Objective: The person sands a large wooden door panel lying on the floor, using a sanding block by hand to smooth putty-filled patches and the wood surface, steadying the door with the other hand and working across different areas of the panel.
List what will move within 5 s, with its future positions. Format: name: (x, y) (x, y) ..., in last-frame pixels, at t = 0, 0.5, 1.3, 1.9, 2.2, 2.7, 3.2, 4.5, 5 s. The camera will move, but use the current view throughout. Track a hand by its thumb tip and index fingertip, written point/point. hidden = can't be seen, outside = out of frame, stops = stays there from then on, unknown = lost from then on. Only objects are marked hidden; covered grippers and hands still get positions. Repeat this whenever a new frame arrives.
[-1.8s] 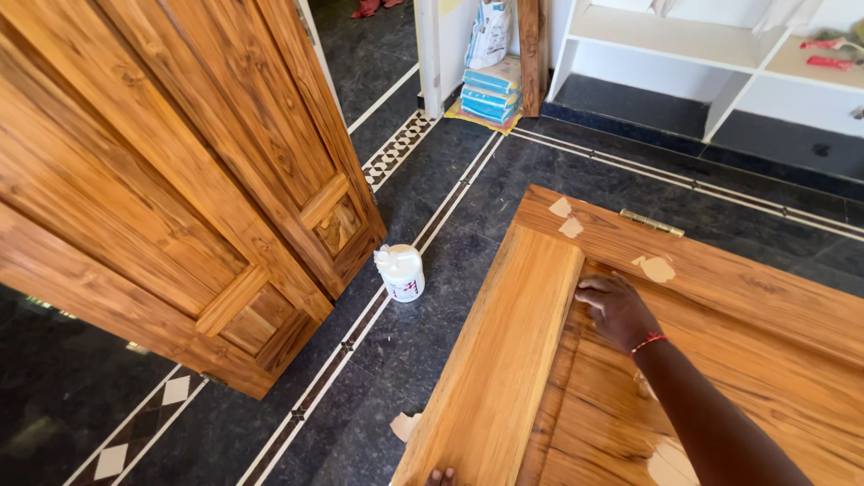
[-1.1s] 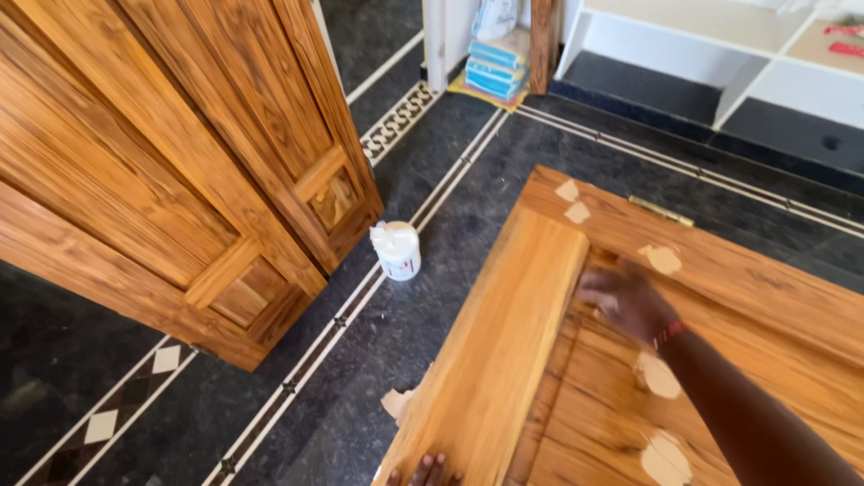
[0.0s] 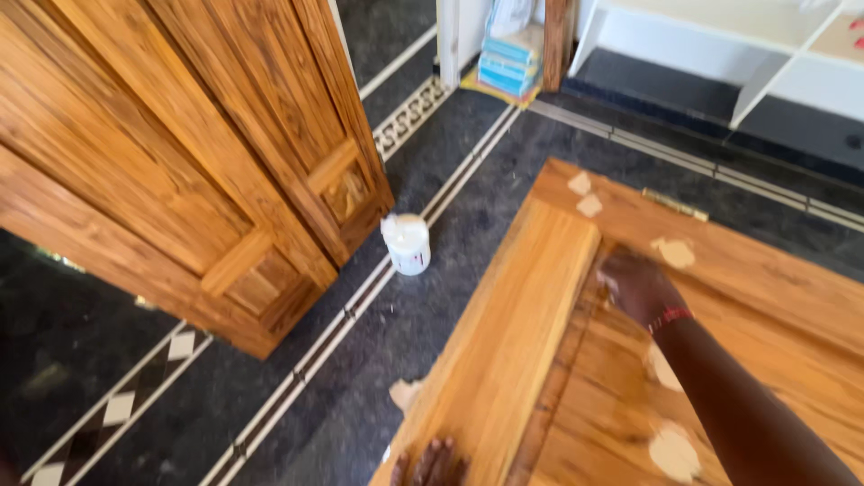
left hand: (476, 442)/(479, 421) (476, 452)/(476, 424) (475, 479)/(469, 436) outside/(462, 459) outside/(461, 459) outside/(460, 458) outside/(461, 454) outside/(460, 458) outside/(462, 458)
right hand: (595, 282)/(585, 274) (603, 290)/(580, 279) (571, 380)/(556, 367) (565, 384)/(560, 381) outside/(521, 476) outside (530, 465)/(513, 464) outside outside

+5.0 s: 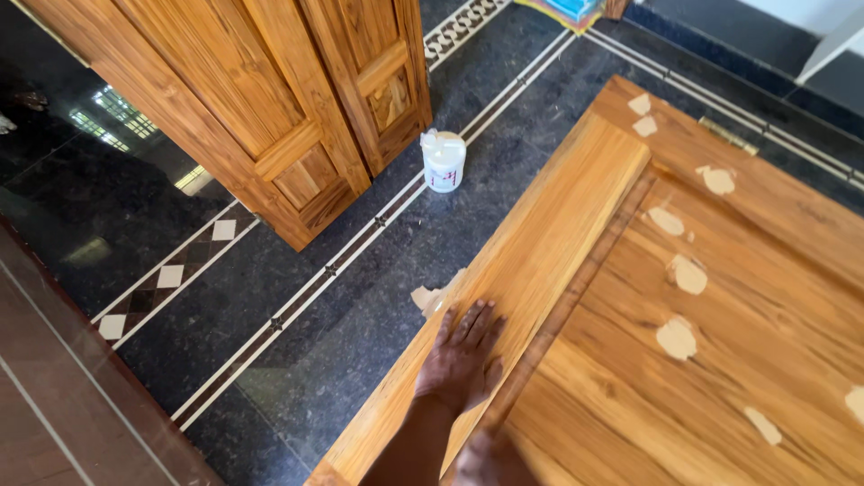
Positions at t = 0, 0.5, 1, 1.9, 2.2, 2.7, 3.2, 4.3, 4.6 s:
small folded pinkish sandpaper: hidden hidden outside (478, 472) (476, 477) outside (466, 485) outside outside
left hand: (500, 361)/(501, 316) (504, 358)/(504, 311) (467, 407)/(472, 361) (434, 441)/(440, 394) stops
right hand: (498, 440)/(492, 436) outside/(466, 482) outside outside outside outside outside outside outside/(468, 474)

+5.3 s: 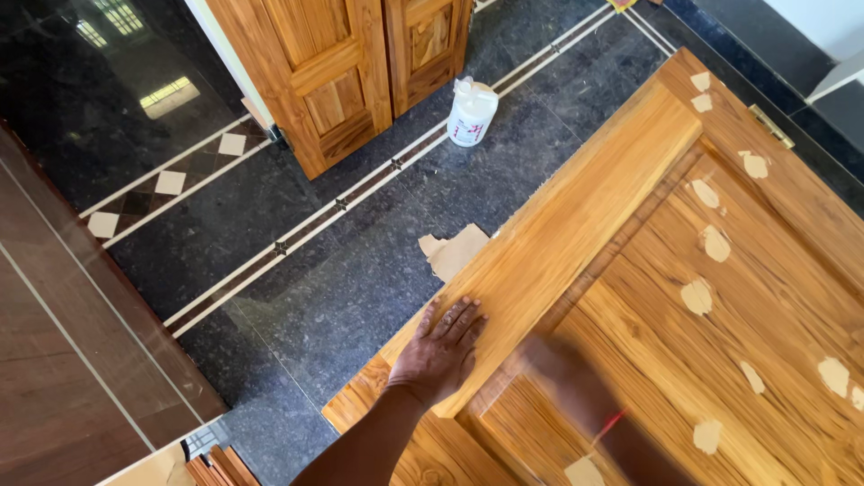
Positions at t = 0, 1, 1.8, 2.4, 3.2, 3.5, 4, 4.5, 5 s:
small folded pinkish sandpaper: hidden hidden (511, 372) (526, 352) (547, 324) (591, 272) (622, 244) (593, 272) (607, 259)
left hand: (473, 353)/(481, 316) (475, 352)/(482, 315) (473, 354)/(481, 317) (475, 352)/(482, 316) (487, 343)/(492, 310) (555, 274)/(564, 239) (562, 268)/(566, 231) stops
right hand: (535, 369)/(520, 357) (564, 330)/(552, 319) (534, 371)/(521, 358) (554, 328)/(551, 329) (559, 323)/(549, 309) (596, 286)/(586, 271) (613, 263)/(604, 250) (594, 290)/(583, 265) (564, 310)/(557, 293)

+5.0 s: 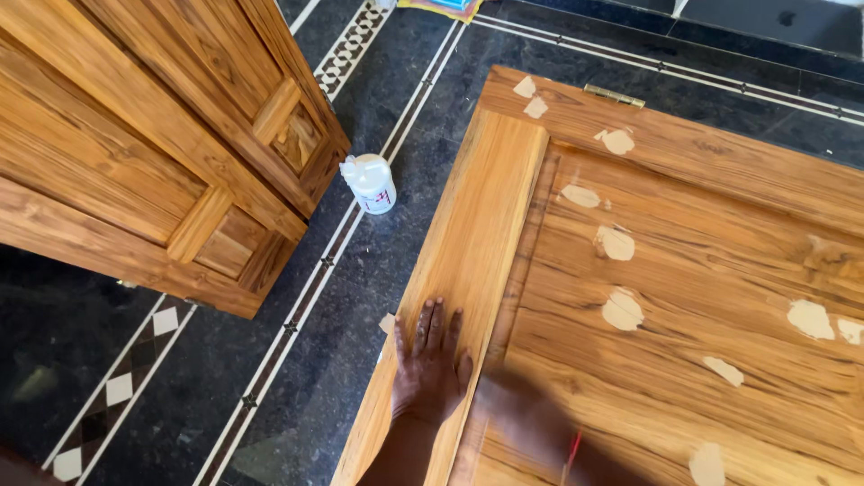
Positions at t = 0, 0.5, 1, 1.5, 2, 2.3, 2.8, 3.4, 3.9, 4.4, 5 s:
small folded pinkish sandpaper: (507, 319) (512, 301) hidden hidden hidden (550, 165) (563, 168) (555, 155) (561, 149) (560, 154) (538, 252)
right hand: (493, 393)/(475, 379) (510, 313)/(493, 305) (525, 287)/(502, 282) (527, 253)/(516, 249) (530, 245)/(516, 244) (555, 155)/(541, 150) (551, 156)/(552, 153) (547, 165)/(557, 151) (545, 154)/(560, 147) (548, 162)/(562, 154) (522, 242)/(545, 238)

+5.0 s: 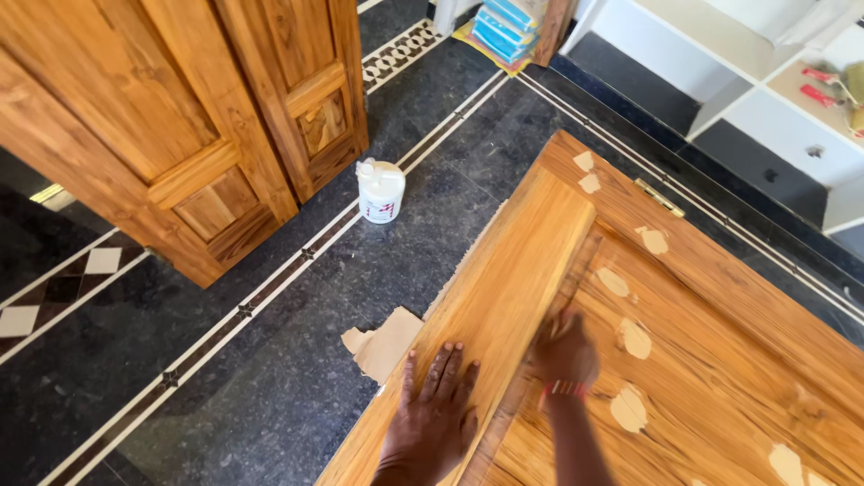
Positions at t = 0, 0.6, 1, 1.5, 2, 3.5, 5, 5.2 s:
small folded pinkish sandpaper: (558, 324) (537, 355) outside outside outside outside outside outside
left hand: (474, 411)/(471, 361) (473, 409)/(471, 361) (479, 406)/(477, 353) (458, 477)/(457, 410) outside outside outside outside
right hand: (546, 310)/(567, 312) (522, 344)/(541, 344) outside outside outside outside outside outside

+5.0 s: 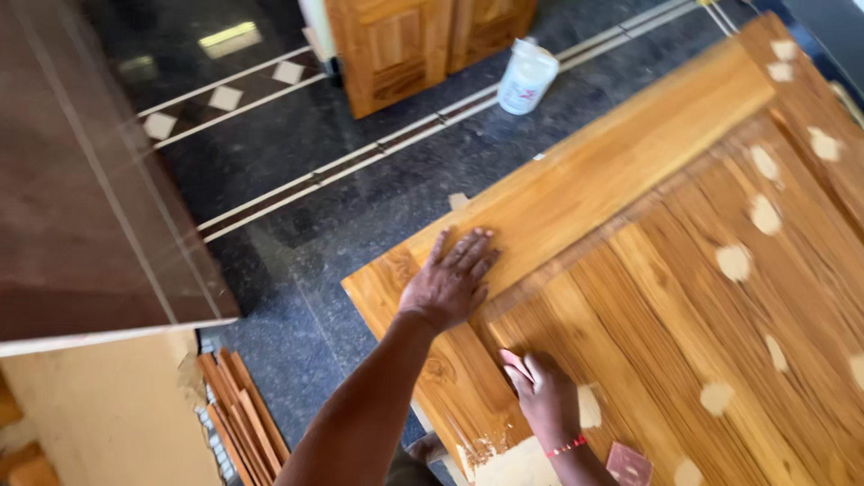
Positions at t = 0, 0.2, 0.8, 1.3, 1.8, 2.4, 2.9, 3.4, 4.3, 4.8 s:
small folded pinkish sandpaper: (514, 363) (485, 322) (496, 327) (489, 322) outside hidden hidden hidden (519, 405) (517, 423)
worn maroon rectangular sandpaper: (629, 466) (629, 466) (629, 466) (629, 466) (629, 466) outside outside outside hidden hidden
left hand: (488, 288)/(495, 249) (486, 285)/(495, 248) (487, 283)/(498, 248) (487, 284)/(498, 247) (579, 410)/(608, 373) (576, 382)/(615, 340) (533, 315)/(564, 302) (490, 295)/(518, 256) (450, 271)/(473, 229) (486, 295)/(513, 256)
right hand: (498, 351)/(509, 349) (488, 337)/(494, 329) (481, 322)/(496, 320) (484, 326)/(498, 328) (628, 478)/(636, 482) outside (564, 461)/(564, 461) (518, 485)/(517, 483) (519, 417)/(521, 405) (522, 443)/(520, 407)

